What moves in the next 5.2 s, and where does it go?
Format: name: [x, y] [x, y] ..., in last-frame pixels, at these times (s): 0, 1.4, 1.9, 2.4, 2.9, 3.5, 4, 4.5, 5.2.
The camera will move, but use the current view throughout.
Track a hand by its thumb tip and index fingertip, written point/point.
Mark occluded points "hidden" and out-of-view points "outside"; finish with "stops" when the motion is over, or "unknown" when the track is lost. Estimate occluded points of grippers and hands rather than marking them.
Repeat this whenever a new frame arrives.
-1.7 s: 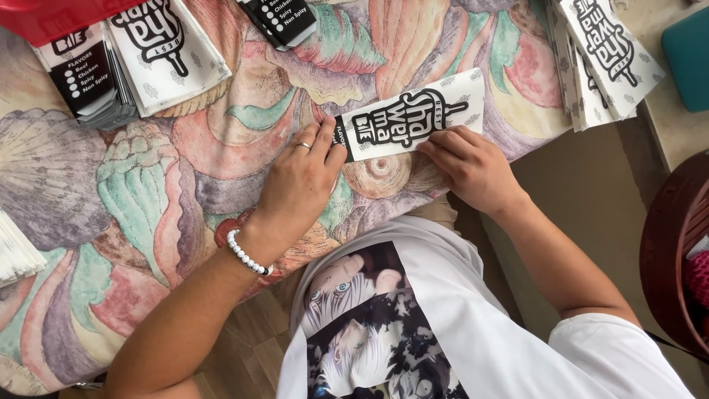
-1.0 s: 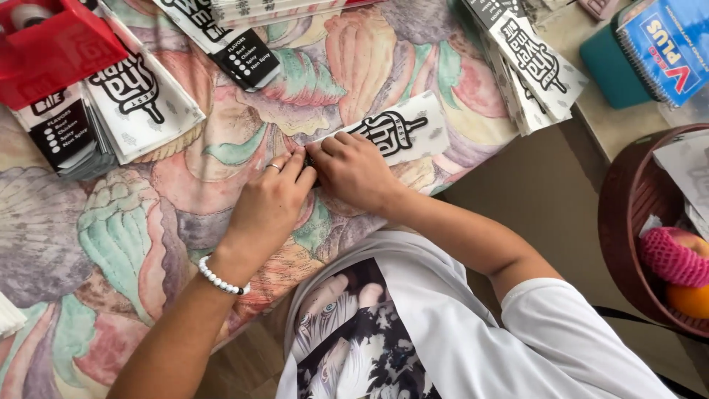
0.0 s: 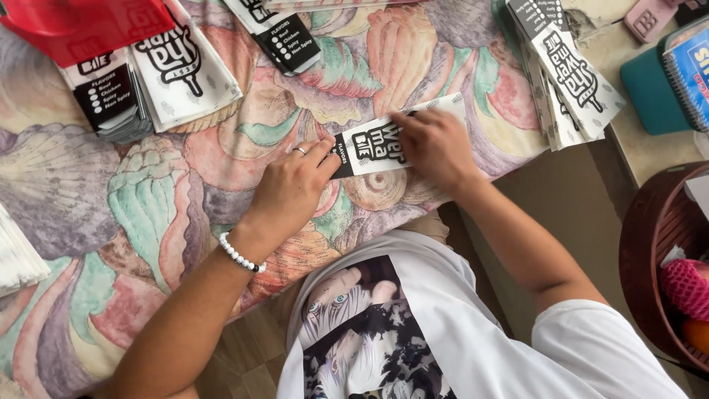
folded shawarma paper wrapper: [393, 142] [392, 137] [385, 141] [390, 138] [389, 139] [401, 137] [403, 147] [425, 155] [478, 102]
left hand: [324, 165]/[334, 167] [316, 176]/[336, 165] [312, 183]/[322, 176] [323, 183]/[343, 173] [326, 166]/[327, 162] [349, 150]/[335, 144] [342, 150]/[346, 144] [375, 152]/[382, 158] [411, 84]/outside
right hand: [405, 128]/[387, 116] [438, 151]/[426, 139] [391, 137]/[380, 131] [394, 168]/[384, 165] [437, 170]/[440, 166] [437, 164]/[440, 166] [436, 164]/[442, 171] [454, 145]/[460, 148] [518, 103]/[503, 95]

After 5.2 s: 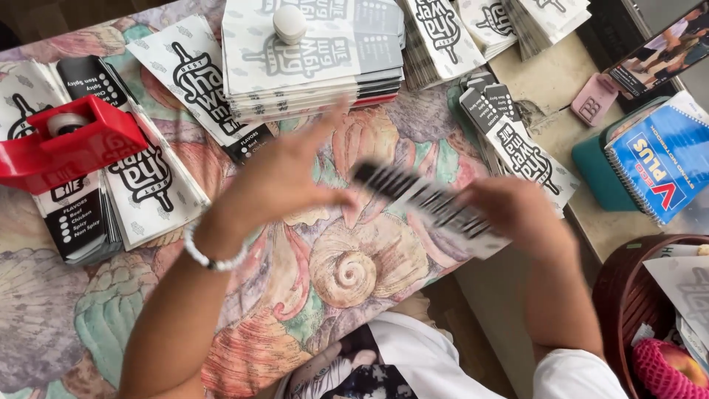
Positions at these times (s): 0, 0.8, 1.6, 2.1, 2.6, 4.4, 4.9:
folded shawarma paper wrapper: [434, 207] [522, 151] stops
printed shawarma wrapper sheet: [312, 42] [316, 45] [324, 36] [327, 38] [329, 40] [331, 37] hidden
small white bottle: [289, 23] [289, 23] [289, 23] [289, 23] hidden [295, 31] [302, 38]
left hand: [361, 216]/[351, 97] [258, 94]/[259, 82] [254, 82]/[230, 42] [258, 69]/[244, 63] [252, 83]/[229, 66] [257, 59]/[245, 58] unknown
right hand: [472, 205]/[458, 196] [306, 87]/[300, 55] [287, 77]/[293, 78] [288, 81]/[299, 77] [293, 67]/[302, 73] [283, 42]/[301, 28] [286, 51]/[312, 44]

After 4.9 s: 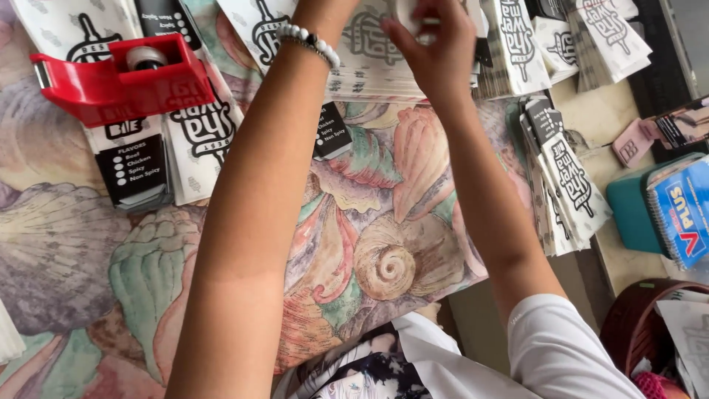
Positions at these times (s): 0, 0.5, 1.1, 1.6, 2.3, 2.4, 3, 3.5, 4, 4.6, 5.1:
printed shawarma wrapper sheet: hidden hidden [435, 171] [408, 175] [410, 180] [410, 177] [410, 168] [411, 164] [409, 164] [417, 173] [415, 174]
right hand: [385, 24]/[415, 22] [440, 59]/[459, 15] [493, 160]/[495, 142] [477, 167]/[482, 147] [468, 173]/[497, 115] [468, 170]/[497, 114] [461, 162]/[474, 134] [461, 165]/[472, 138] [460, 167]/[472, 139] [498, 163]/[519, 118] [464, 141]/[463, 140]

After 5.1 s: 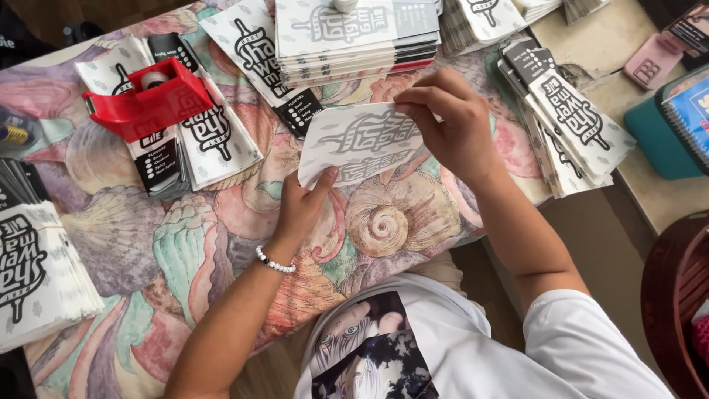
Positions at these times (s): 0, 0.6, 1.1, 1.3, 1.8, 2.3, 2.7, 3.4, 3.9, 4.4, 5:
printed shawarma wrapper sheet: [371, 144] [370, 160] [371, 225] [372, 226] [370, 226] [370, 227] [369, 227] [368, 230] [368, 231] [367, 228] [373, 228]
left hand: [335, 174]/[339, 160] [333, 199]/[341, 183] [309, 183]/[309, 174] [312, 183]/[313, 182] [302, 185]/[308, 184] [300, 186]/[306, 186] [297, 186]/[301, 192] [301, 185]/[305, 197] [290, 186]/[297, 185] [324, 209]/[327, 184] [323, 209]/[327, 184]
right hand: [398, 102]/[398, 102] [395, 101]/[395, 106] [346, 176]/[346, 174] [347, 178]/[348, 176] [346, 177]/[349, 177] [355, 176]/[348, 177] [352, 180]/[341, 177] [351, 186]/[338, 185] [350, 188]/[337, 188] [384, 173]/[381, 178] [424, 167]/[404, 165]

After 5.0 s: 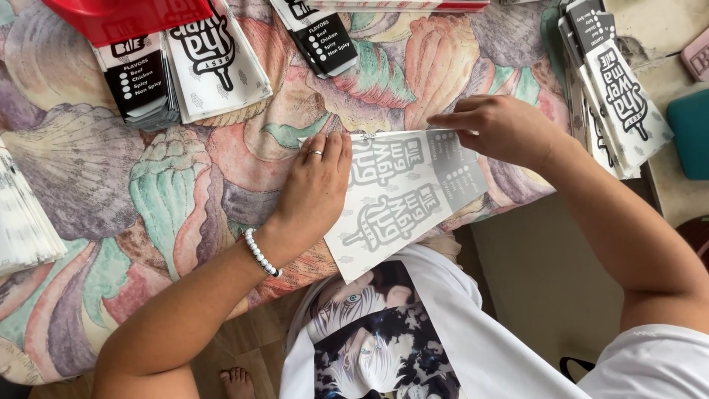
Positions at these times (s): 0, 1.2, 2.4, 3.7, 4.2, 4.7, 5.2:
printed shawarma wrapper sheet: [390, 194] [391, 195] [392, 195] [387, 192] [383, 193] [387, 192] [434, 172]
left hand: [338, 166]/[345, 137] [342, 160]/[372, 138] [346, 163]/[368, 136] [330, 156]/[347, 140] [334, 154]/[351, 140] [392, 160]/[387, 126] [392, 160]/[394, 142]
right hand: [455, 133]/[433, 127] [458, 143]/[414, 135] [442, 128]/[431, 133] [455, 141]/[446, 134] [419, 148]/[415, 148] [469, 135]/[462, 136] [530, 175]/[529, 100]

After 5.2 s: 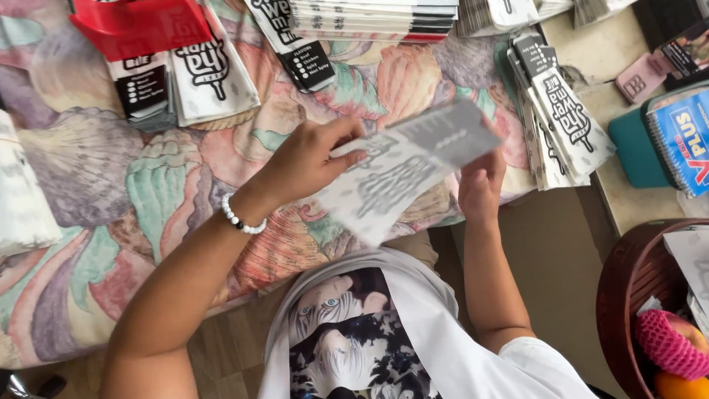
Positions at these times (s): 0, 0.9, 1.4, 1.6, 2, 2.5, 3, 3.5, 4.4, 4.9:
printed shawarma wrapper sheet: [401, 168] [396, 146] [384, 141] [383, 138] [399, 138] [398, 144] [393, 145] stops
left hand: [363, 155]/[364, 140] [265, 132]/[318, 115] [310, 132]/[312, 122] [310, 135]/[311, 130] [317, 148]/[318, 145] [326, 180]/[329, 178] [327, 183]/[325, 180] [324, 185]/[330, 182] [325, 185]/[333, 183] [325, 181]/[334, 174]
right hand: [482, 170]/[481, 110] [434, 110]/[453, 109] [384, 101]/[393, 109] [364, 132]/[366, 128] [363, 196]/[359, 187] [366, 195]/[361, 188] [365, 178]/[364, 177] [367, 179]/[362, 177] [413, 174]/[407, 172] [417, 178]/[412, 174]

